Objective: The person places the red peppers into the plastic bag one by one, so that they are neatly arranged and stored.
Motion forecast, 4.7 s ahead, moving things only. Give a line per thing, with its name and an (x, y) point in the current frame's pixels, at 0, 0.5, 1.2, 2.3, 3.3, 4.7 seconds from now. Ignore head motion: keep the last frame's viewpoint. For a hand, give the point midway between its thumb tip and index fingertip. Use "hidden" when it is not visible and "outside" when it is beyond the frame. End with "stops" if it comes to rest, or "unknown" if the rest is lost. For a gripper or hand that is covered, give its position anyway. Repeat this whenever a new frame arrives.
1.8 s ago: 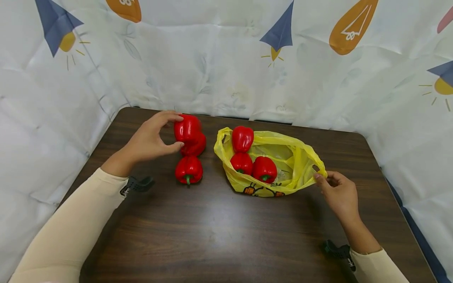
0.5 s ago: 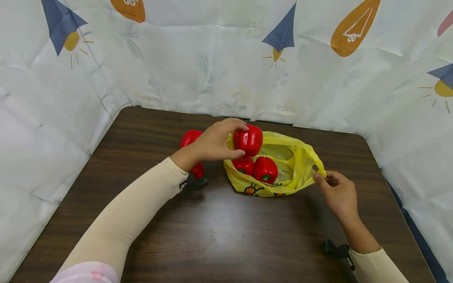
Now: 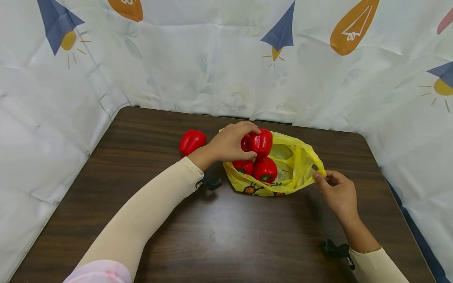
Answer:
left hand: (251, 144) (259, 144) (259, 144) (245, 148) (201, 161) (175, 170)

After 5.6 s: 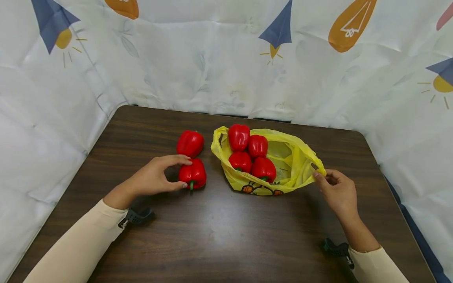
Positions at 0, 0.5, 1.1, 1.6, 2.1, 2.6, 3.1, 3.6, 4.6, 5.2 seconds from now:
red bell pepper: (193, 174) (207, 166) (235, 160) (251, 159) (266, 159) (278, 161) (288, 163) (290, 166) (286, 175) (286, 175)
left hand: (180, 176) (194, 171) (222, 165) (241, 164) (256, 163) (269, 165) (280, 166) (283, 170) (273, 167) (242, 157)

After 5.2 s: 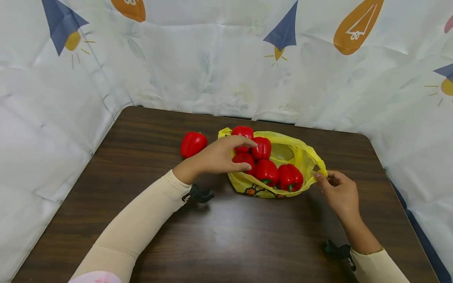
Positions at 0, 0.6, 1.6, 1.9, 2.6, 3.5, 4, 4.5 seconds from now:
red bell pepper: (193, 145) (193, 145) (193, 146) (194, 146) (197, 137) (233, 141) (256, 147) (266, 149)
left hand: (246, 159) (205, 149) (182, 147) (182, 147) (185, 139) (220, 144) (244, 150) (257, 153)

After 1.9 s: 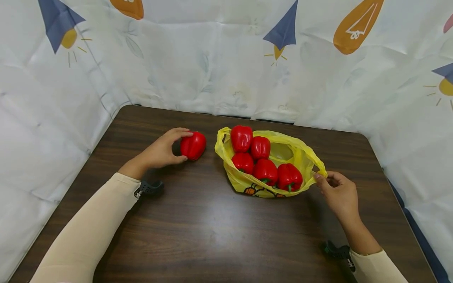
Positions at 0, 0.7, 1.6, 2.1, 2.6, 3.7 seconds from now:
red bell pepper: (193, 145) (197, 136) (233, 140) (256, 146) (266, 148) (283, 148)
left hand: (181, 147) (184, 139) (220, 144) (244, 149) (257, 152) (276, 150)

